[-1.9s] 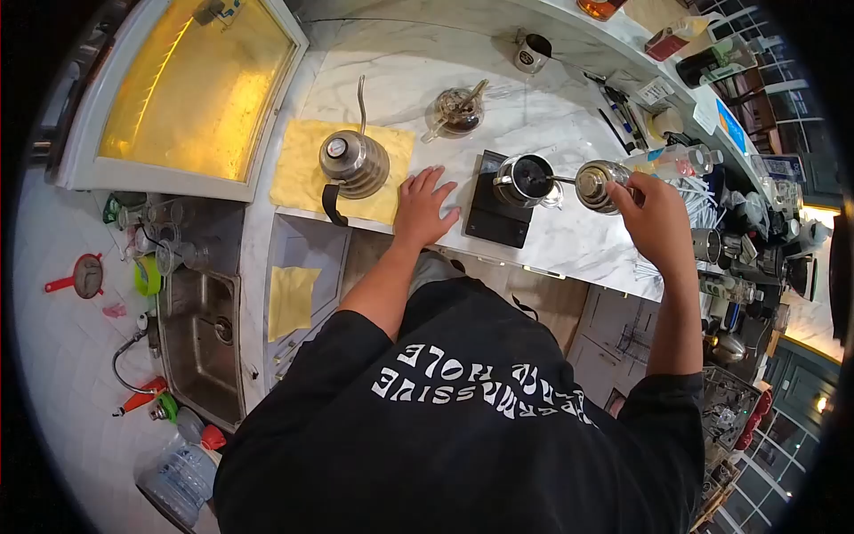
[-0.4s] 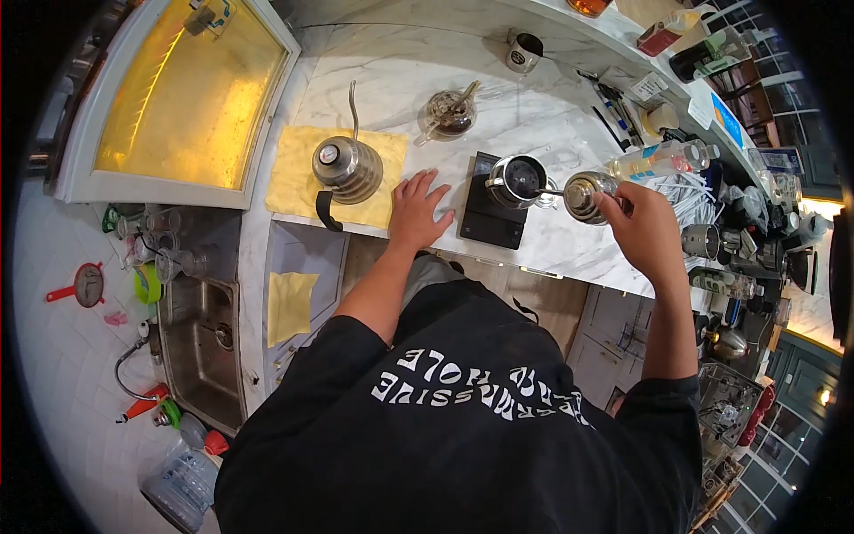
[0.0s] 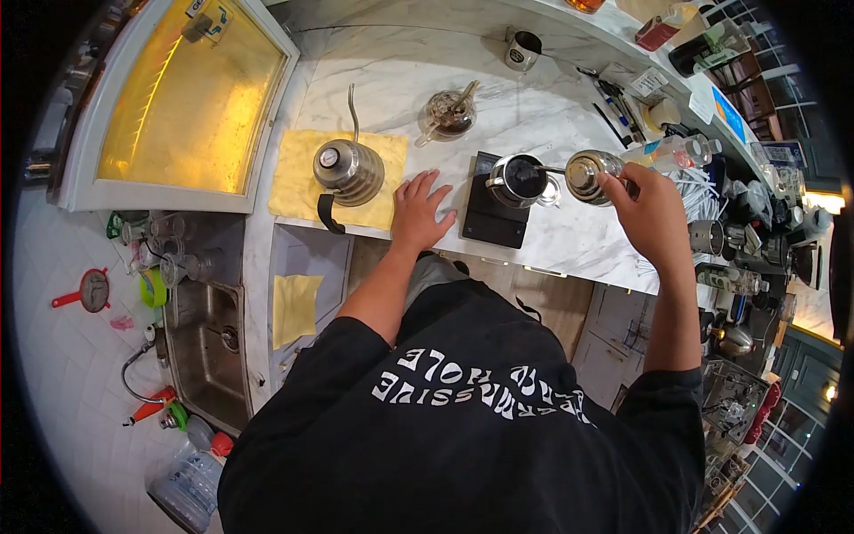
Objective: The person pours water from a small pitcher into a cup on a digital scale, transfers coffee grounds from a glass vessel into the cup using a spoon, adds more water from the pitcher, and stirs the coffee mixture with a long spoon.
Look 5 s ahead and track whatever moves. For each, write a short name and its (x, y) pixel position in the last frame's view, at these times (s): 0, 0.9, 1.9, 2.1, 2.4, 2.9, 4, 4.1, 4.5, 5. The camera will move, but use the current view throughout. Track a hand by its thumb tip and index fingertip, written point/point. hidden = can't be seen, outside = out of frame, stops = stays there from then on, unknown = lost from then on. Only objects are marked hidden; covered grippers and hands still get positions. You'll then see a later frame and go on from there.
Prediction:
small steel gooseneck pitcher: (592, 176) (580, 188) (591, 196) (596, 185) (592, 202) (594, 210) (493, 246) (460, 229) (287, 168) (280, 160)
right hand: (602, 178)/(626, 199) (589, 189)/(612, 208) (599, 198)/(618, 213) (605, 189)/(621, 205) (603, 204)/(617, 222) (610, 210)/(616, 231) (522, 270)/(512, 286) (490, 257)/(479, 275) (307, 195)/(298, 207) (286, 178)/(281, 186)

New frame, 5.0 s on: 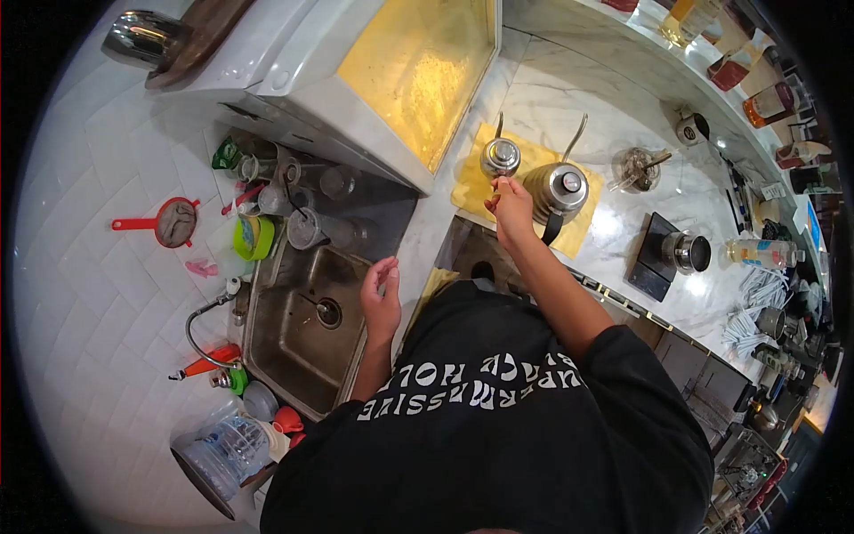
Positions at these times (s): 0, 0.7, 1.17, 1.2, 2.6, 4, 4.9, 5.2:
glass teapot with coffee grounds: (636, 170) (636, 170) (636, 170) (636, 170) (634, 176) (735, 242) (732, 236) (719, 223)
metal spoon: (655, 162) (655, 162) (655, 162) (655, 162) (655, 162) (708, 254) (715, 249) (726, 249)
left hand: (392, 270)/(391, 258) (413, 252)/(413, 242) (493, 231)/(496, 216) (506, 232)/(509, 216) (632, 182)/(627, 189) (731, 272)/(729, 257) (729, 264)/(727, 251) (715, 252)/(712, 241)
right hand: (500, 177)/(490, 183) (512, 194)/(514, 184) (681, 258)/(680, 243) (692, 261)/(691, 246) (729, 235)/(724, 225) (760, 275)/(765, 268) (762, 268)/(762, 260) (772, 270)/(769, 258)

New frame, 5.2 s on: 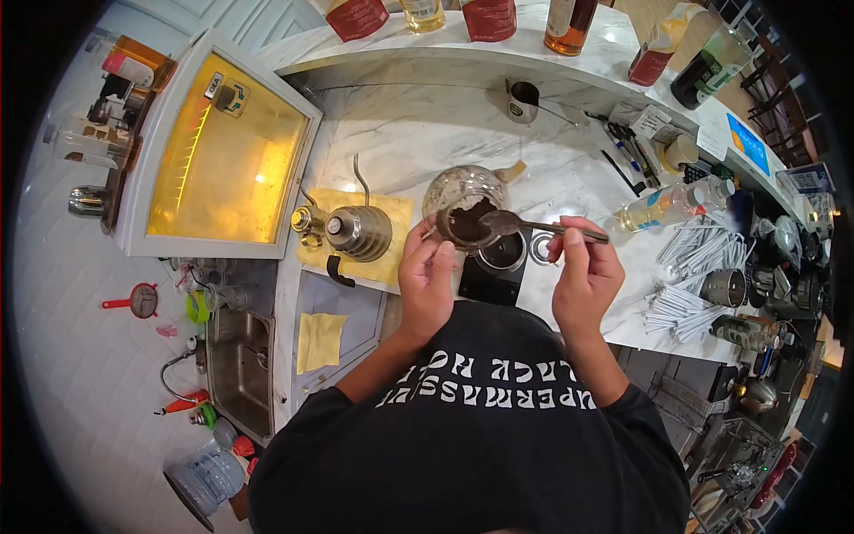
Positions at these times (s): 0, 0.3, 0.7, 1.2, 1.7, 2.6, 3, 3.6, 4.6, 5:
glass teapot with coffee grounds: (467, 206) (429, 206) (447, 214) (466, 229) (462, 218) (445, 218) (458, 223) (463, 216) (460, 215) (466, 224)
metal spoon: (544, 227) (552, 235) (557, 249) (504, 256) (516, 242) (527, 252) (490, 256) (513, 240) (515, 253) (494, 259)
left hand: (448, 246)/(456, 231) (417, 241)/(427, 257) (431, 250)/(442, 249) (447, 272)/(456, 268) (444, 259)/(453, 242) (428, 259)/(440, 264) (445, 264)/(452, 259) (451, 259)/(455, 242) (443, 253)/(453, 248) (447, 261)/(455, 265)
right hand: (569, 232)/(560, 217) (566, 243)/(560, 231) (569, 268)/(568, 257) (511, 272)/(507, 260) (532, 248)/(525, 235) (548, 271)/(546, 259) (500, 265)/(492, 253) (525, 249)/(518, 233) (530, 267)/(528, 256) (506, 269)/(501, 257)

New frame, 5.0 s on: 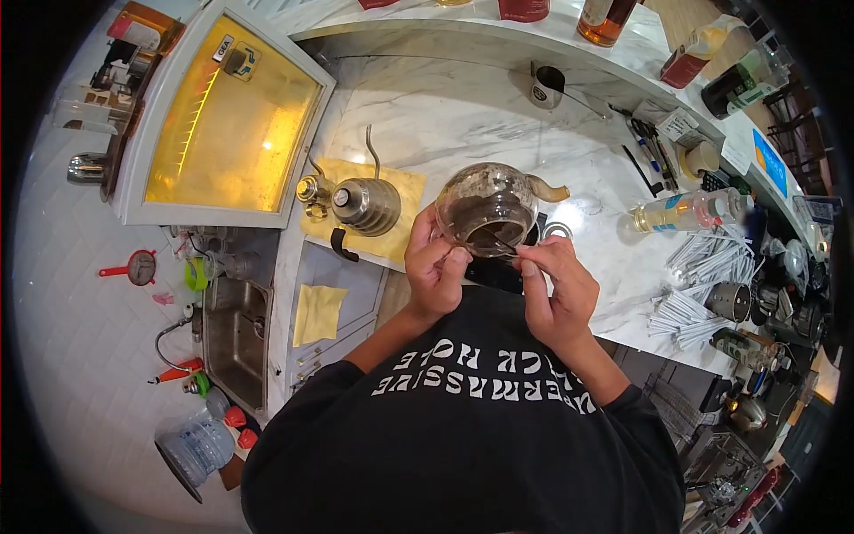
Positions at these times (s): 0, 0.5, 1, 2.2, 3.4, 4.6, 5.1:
glass teapot with coffee grounds: (487, 210) (488, 200) (468, 193) (494, 208) (472, 192) (498, 210) (465, 188)
metal spoon: (507, 246) (544, 221) (536, 243) (527, 242) (543, 244) (535, 238) (545, 244)
left hand: (462, 246)/(469, 250) (467, 238)/(474, 226) (451, 228)/(457, 235) (473, 248)/(479, 235) (457, 229)/(463, 222) (476, 248)/(481, 234) (453, 226)/(458, 217)
right hand: (524, 260)/(521, 248) (571, 229)/(560, 215) (549, 261)/(546, 249) (537, 252)/(534, 236) (554, 273)/(551, 261) (559, 243)/(546, 231) (563, 264)/(560, 250)

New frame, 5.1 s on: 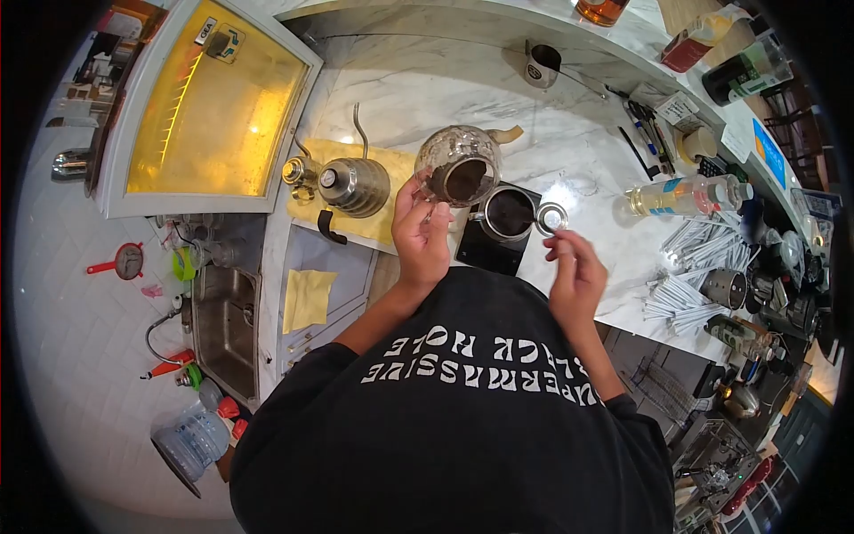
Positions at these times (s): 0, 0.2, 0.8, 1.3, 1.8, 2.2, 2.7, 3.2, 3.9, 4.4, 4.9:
glass teapot with coffee grounds: (458, 166) (460, 167) (478, 195) (482, 195) (482, 193) (468, 176) (462, 175) (470, 189) (469, 190) (469, 184) (446, 168)
metal spoon: (542, 224) (535, 227) (504, 239) (515, 232) (523, 232) (549, 218) (540, 228) (502, 236) (491, 235) (518, 222) (543, 215)
left hand: (445, 206)/(450, 196) (446, 207)/(451, 196) (453, 238)/(461, 217) (456, 240)/(463, 217) (457, 232)/(464, 231) (447, 216)/(454, 206) (442, 217)/(448, 198) (445, 233)/(454, 241) (446, 234)/(453, 230) (448, 227)/(455, 215) (430, 209)/(435, 188)
right hand: (560, 245)/(557, 231) (553, 250)/(548, 236) (522, 259)/(516, 245) (532, 251)/(528, 239) (537, 236)/(525, 223) (585, 232)/(571, 215) (561, 242)/(557, 228) (523, 256)/(518, 241) (504, 259)/(498, 243) (539, 229)/(525, 215) (558, 235)/(555, 221)

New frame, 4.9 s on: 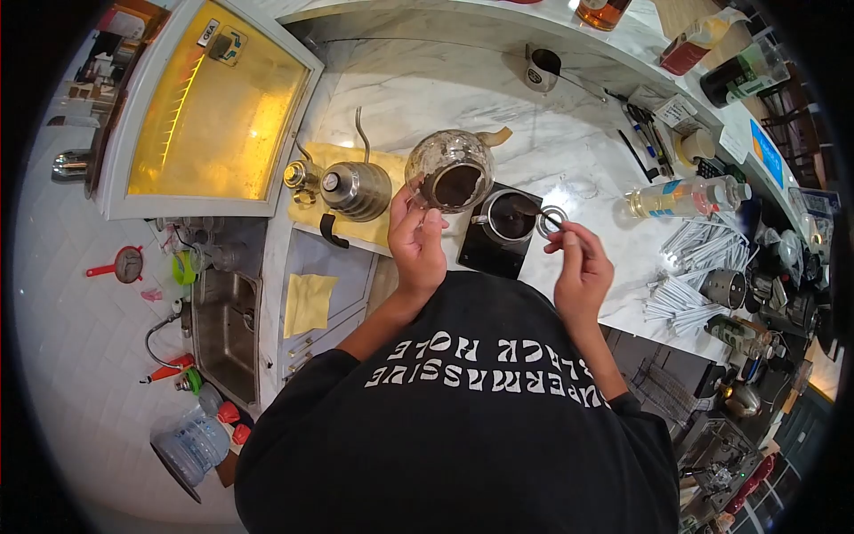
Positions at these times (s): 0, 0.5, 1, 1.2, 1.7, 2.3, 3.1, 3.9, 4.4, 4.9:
glass teapot with coffee grounds: (450, 171) (462, 179) (480, 196) (480, 196) (487, 196) (456, 172) (480, 191) (466, 175) (463, 171) (491, 146)
metal spoon: (546, 218) (533, 238) (499, 234) (502, 234) (525, 226) (547, 218) (500, 234) (561, 220) (564, 201) (514, 144)
left hand: (434, 212)/(439, 191) (441, 217)/(453, 204) (454, 237)/(462, 228) (454, 238)/(461, 226) (462, 233)/(467, 223) (441, 209)/(448, 201) (456, 228)/(463, 237) (445, 209)/(457, 219) (439, 197)/(448, 192) (466, 155)/(466, 175)
right hand: (561, 237)/(558, 223) (559, 259)/(556, 250) (522, 258)/(514, 245) (523, 254)/(515, 241) (545, 230)/(528, 218) (565, 238)/(563, 223) (520, 244)/(514, 233) (590, 234)/(580, 220) (581, 232)/(580, 217) (521, 143)/(521, 134)

